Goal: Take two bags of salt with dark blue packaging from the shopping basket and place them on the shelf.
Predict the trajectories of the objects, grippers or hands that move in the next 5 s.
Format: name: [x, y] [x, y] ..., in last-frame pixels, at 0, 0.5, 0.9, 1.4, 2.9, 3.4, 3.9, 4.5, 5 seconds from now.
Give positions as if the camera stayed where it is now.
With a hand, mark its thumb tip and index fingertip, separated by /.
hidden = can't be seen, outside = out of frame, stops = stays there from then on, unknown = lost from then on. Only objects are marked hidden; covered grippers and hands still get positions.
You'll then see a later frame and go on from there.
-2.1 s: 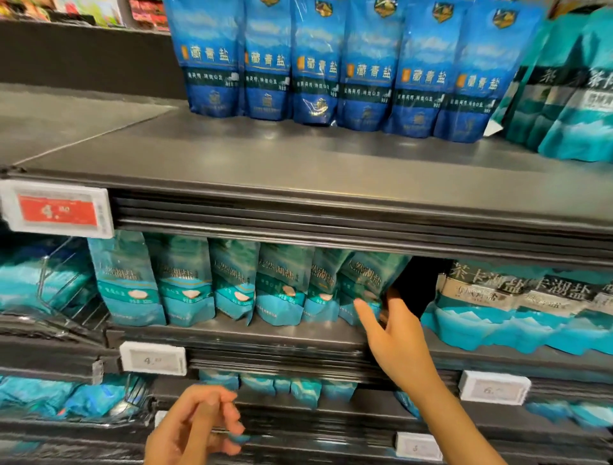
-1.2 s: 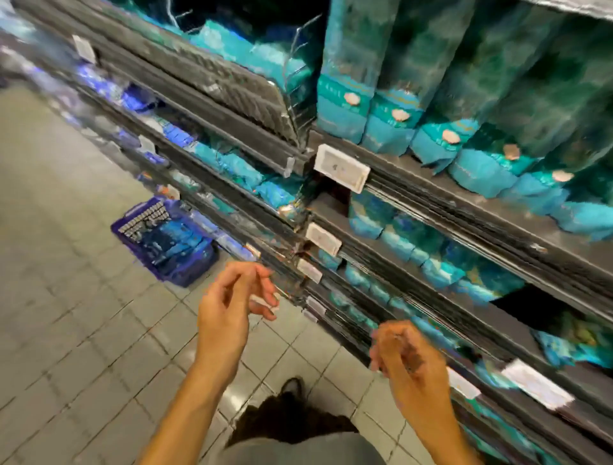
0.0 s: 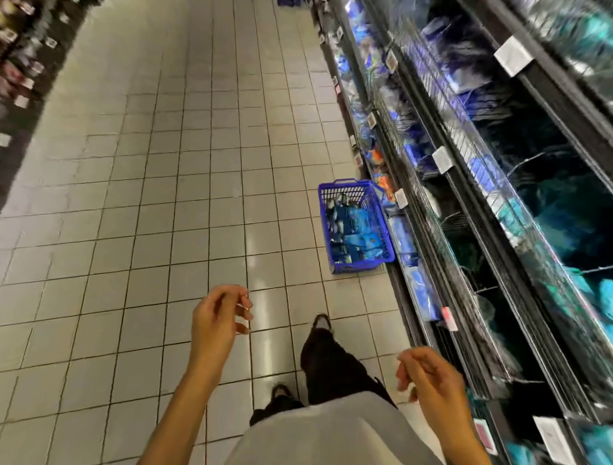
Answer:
dark blue salt bag: hidden hidden hidden [361, 138] [349, 211] [343, 167] [384, 104] [510, 137] outside
dark blue salt bag: hidden hidden hidden [364, 153] [349, 236] [356, 204] [401, 162] [455, 200] outside
left hand: [232, 292]/[248, 295] [244, 187]/[256, 189] [258, 120]/[268, 123] [313, 129]/[314, 134] [346, 219]/[348, 217] [330, 182]/[334, 186] [373, 120]/[379, 130] [485, 135]/[511, 158] outside
right hand: [404, 360]/[398, 365] [360, 197]/[355, 197] [333, 135]/[329, 136] [348, 173]/[342, 169] [339, 228]/[342, 232] [345, 201]/[348, 206] [380, 150]/[391, 160] [435, 174]/[455, 221] outside

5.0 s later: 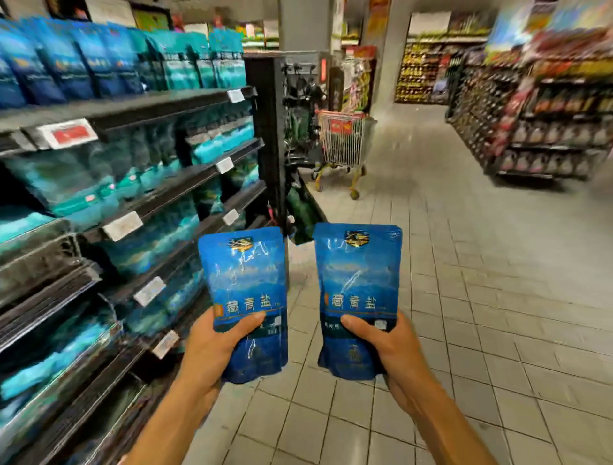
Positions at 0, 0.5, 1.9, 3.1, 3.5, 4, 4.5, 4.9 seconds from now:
dark blue salt bag: [246, 304] [295, 210] [32, 43] outside outside outside hidden hidden
dark blue salt bag: [356, 300] [364, 205] [108, 46] [1, 64] [17, 57] [17, 57] hidden hidden
left hand: [261, 321]/[256, 305] [304, 216]/[299, 211] [72, 63]/[54, 51] outside outside [55, 108]/[67, 115] [194, 294]/[197, 295] [299, 373]/[290, 356]
right hand: [341, 323]/[347, 302] [353, 220]/[360, 213] [118, 64]/[114, 58] [21, 95]/[44, 88] [37, 62]/[60, 74] [112, 107]/[114, 111] [194, 261]/[203, 262] [210, 322]/[218, 320]

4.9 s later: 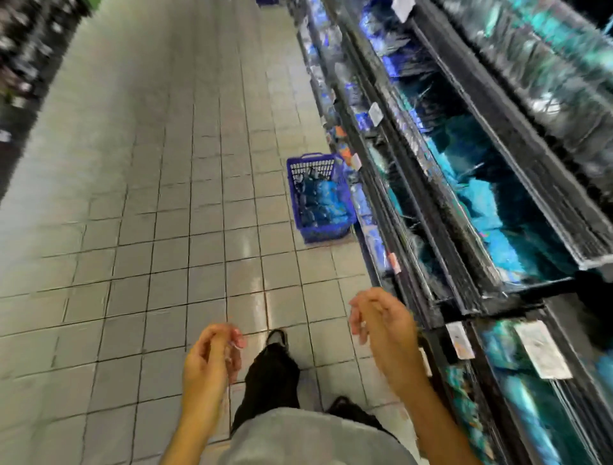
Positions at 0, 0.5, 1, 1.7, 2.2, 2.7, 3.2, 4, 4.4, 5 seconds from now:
dark blue salt bag: hidden [321, 195] [321, 195] [321, 195] [321, 195] [321, 195] [320, 194] [300, 97] [309, 80] [248, 106]
dark blue salt bag: hidden [327, 213] [327, 213] [327, 213] [327, 213] [327, 213] [327, 209] [307, 126] [292, 101] [168, 119]
left hand: [223, 325]/[241, 338] [164, 226]/[177, 234] [203, 128]/[213, 132] [234, 65]/[236, 71] [289, 136]/[287, 138] [317, 192]/[317, 183] [314, 199]/[313, 197] [288, 97]/[297, 107] [301, 61]/[316, 86] [236, 87]/[247, 112]
right hand: [355, 298]/[350, 309] [280, 209]/[273, 213] [316, 168]/[311, 168] [284, 86]/[281, 87] [308, 160]/[305, 163] [320, 206]/[331, 220] [316, 205]/[322, 210] [295, 119]/[306, 125] [287, 86]/[296, 102] [164, 107]/[172, 126]

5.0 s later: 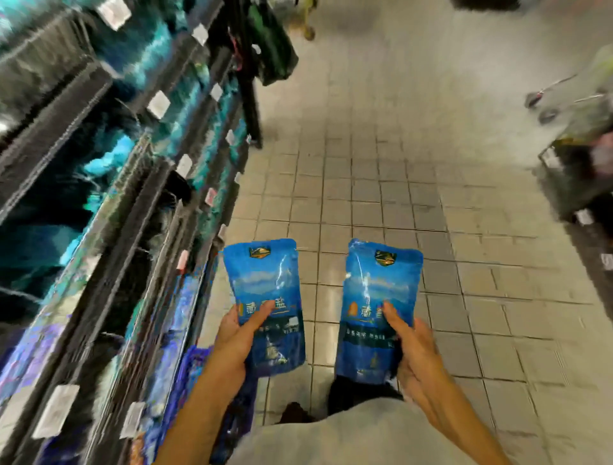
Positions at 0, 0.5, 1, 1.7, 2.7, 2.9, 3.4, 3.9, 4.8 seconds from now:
dark blue salt bag: [266, 307] [371, 249] [352, 176] [343, 76] [245, 3] outside outside outside outside
dark blue salt bag: [377, 311] [476, 279] [425, 185] [406, 86] outside outside outside outside outside
left hand: [273, 307]/[271, 298] [381, 248]/[371, 248] [359, 172]/[350, 179] [347, 75]/[343, 84] [248, 0]/[237, 15] outside outside outside outside
right hand: [380, 308]/[373, 306] [482, 273]/[468, 273] [430, 177]/[422, 187] [408, 82]/[405, 94] outside outside outside outside outside

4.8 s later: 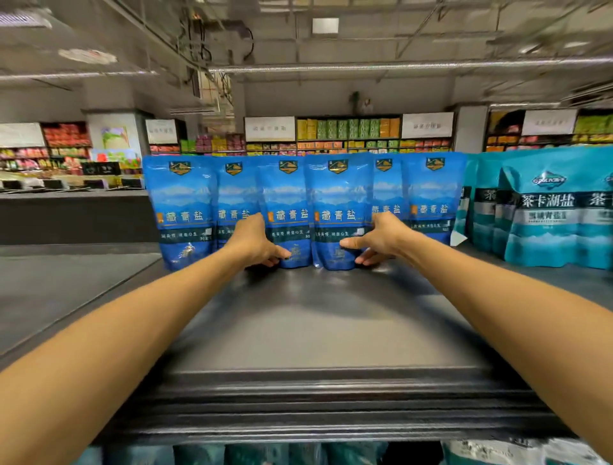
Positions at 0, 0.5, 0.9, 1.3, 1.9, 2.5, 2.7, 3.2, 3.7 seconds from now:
left hand: [291, 257]/[272, 240] [292, 253]/[265, 238] [270, 231]/[253, 258] [168, 294]/[169, 312] unknown
right hand: [341, 246]/[370, 220] [337, 241]/[368, 247] [357, 227]/[368, 237] [267, 353]/[277, 368] outside unknown

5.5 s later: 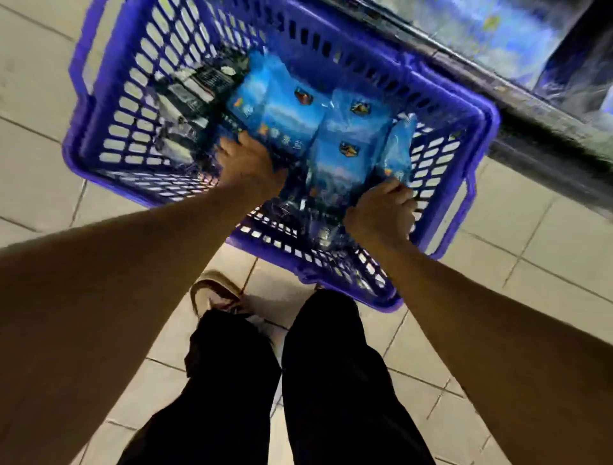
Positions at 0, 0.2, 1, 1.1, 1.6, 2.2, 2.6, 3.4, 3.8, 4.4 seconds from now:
dark blue salt bag: [289, 129] [296, 132] [290, 152] [281, 146] hidden hidden hidden hidden hidden hidden
dark blue salt bag: [336, 187] [338, 187] [351, 193] [348, 190] hidden hidden hidden hidden hidden hidden
right hand: [358, 212]/[399, 184] [351, 205]/[411, 176] [331, 214]/[326, 200] [316, 195]/[314, 196] unknown

